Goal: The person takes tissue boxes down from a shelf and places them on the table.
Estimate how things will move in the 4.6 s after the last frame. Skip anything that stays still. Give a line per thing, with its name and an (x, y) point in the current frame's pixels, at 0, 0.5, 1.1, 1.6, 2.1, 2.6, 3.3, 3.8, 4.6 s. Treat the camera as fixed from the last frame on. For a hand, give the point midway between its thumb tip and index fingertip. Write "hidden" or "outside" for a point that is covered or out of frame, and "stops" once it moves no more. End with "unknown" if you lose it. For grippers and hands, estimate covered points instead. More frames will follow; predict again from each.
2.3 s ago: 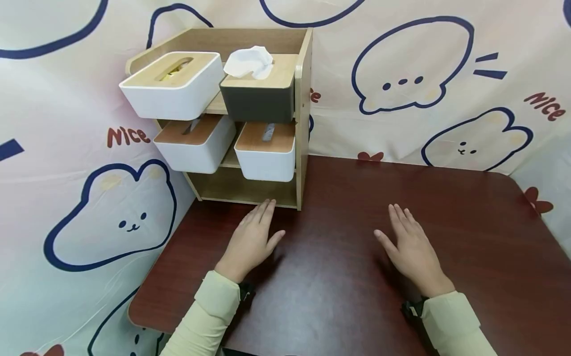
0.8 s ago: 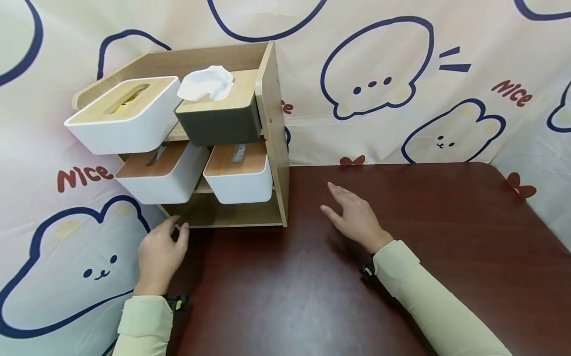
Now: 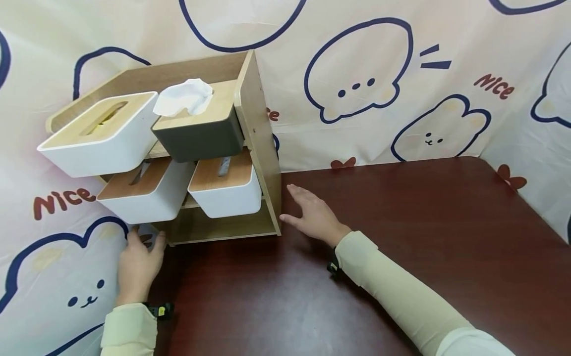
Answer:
wooden shelf: (189, 153) (189, 153) (188, 153) (188, 153) (189, 154) (195, 153) (205, 154) (213, 154) (224, 155)
dark green tissue box with wooden lid: (199, 122) (199, 122) (199, 122) (199, 122) (200, 122) (206, 120) (219, 119) (229, 120) (246, 118)
left hand: (144, 229) (146, 227) (145, 218) (147, 221) (149, 222) (153, 223) (161, 223) (168, 224) (178, 226)
right hand: (279, 200) (263, 205) (263, 199) (265, 200) (265, 201) (270, 201) (278, 202) (285, 202) (296, 203)

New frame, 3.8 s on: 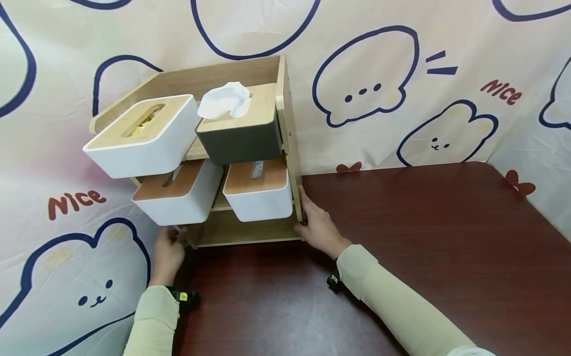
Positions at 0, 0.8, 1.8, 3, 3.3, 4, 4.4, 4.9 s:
wooden shelf: (222, 157) (233, 158) (247, 159) (268, 158) (274, 157) (289, 154) (296, 154) (304, 152)
dark green tissue box with wooden lid: (240, 124) (256, 123) (279, 121) (310, 119) (318, 119) (340, 115) (348, 114) (361, 112)
left hand: (176, 225) (186, 227) (200, 227) (217, 226) (222, 225) (233, 225) (238, 223) (245, 220)
right hand: (292, 205) (303, 206) (317, 206) (334, 206) (337, 208) (350, 214) (357, 214) (365, 215)

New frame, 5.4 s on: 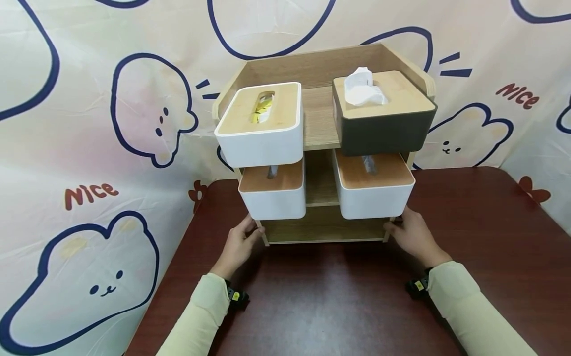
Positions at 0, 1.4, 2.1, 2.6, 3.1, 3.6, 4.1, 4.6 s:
wooden shelf: (322, 151) (340, 148) stops
dark green tissue box with wooden lid: (383, 112) (406, 108) (409, 104) stops
left hand: (258, 216) (271, 211) (274, 207) (274, 206) (278, 207) (276, 212) stops
right hand: (381, 217) (400, 219) (400, 213) (400, 212) (400, 209) (400, 204) stops

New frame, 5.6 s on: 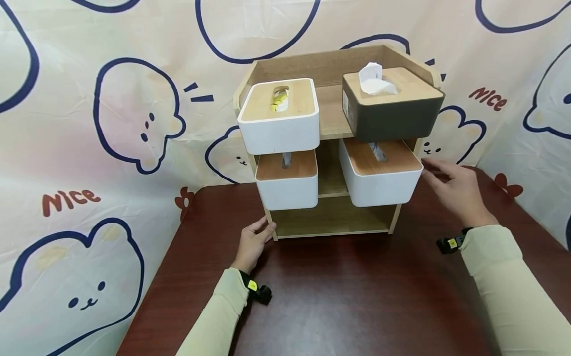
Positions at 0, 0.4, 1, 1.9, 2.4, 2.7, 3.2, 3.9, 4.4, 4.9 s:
dark green tissue box with wooden lid: (391, 104) (391, 104) (391, 104) (391, 104) (391, 104) (391, 102) (389, 104) (385, 105) (378, 106) (373, 106)
right hand: (415, 164) (423, 150) (428, 124) (424, 109) (420, 105) (422, 103) (418, 104) (417, 106) (409, 109) (405, 110)

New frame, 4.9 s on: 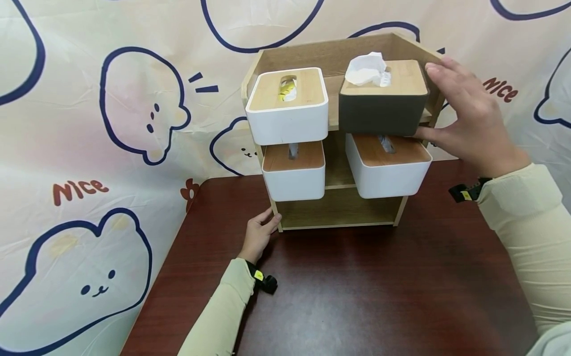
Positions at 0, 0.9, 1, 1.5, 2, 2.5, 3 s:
right hand: (417, 101) (405, 105) (401, 104) (397, 109) (395, 109) (399, 109) (399, 106)

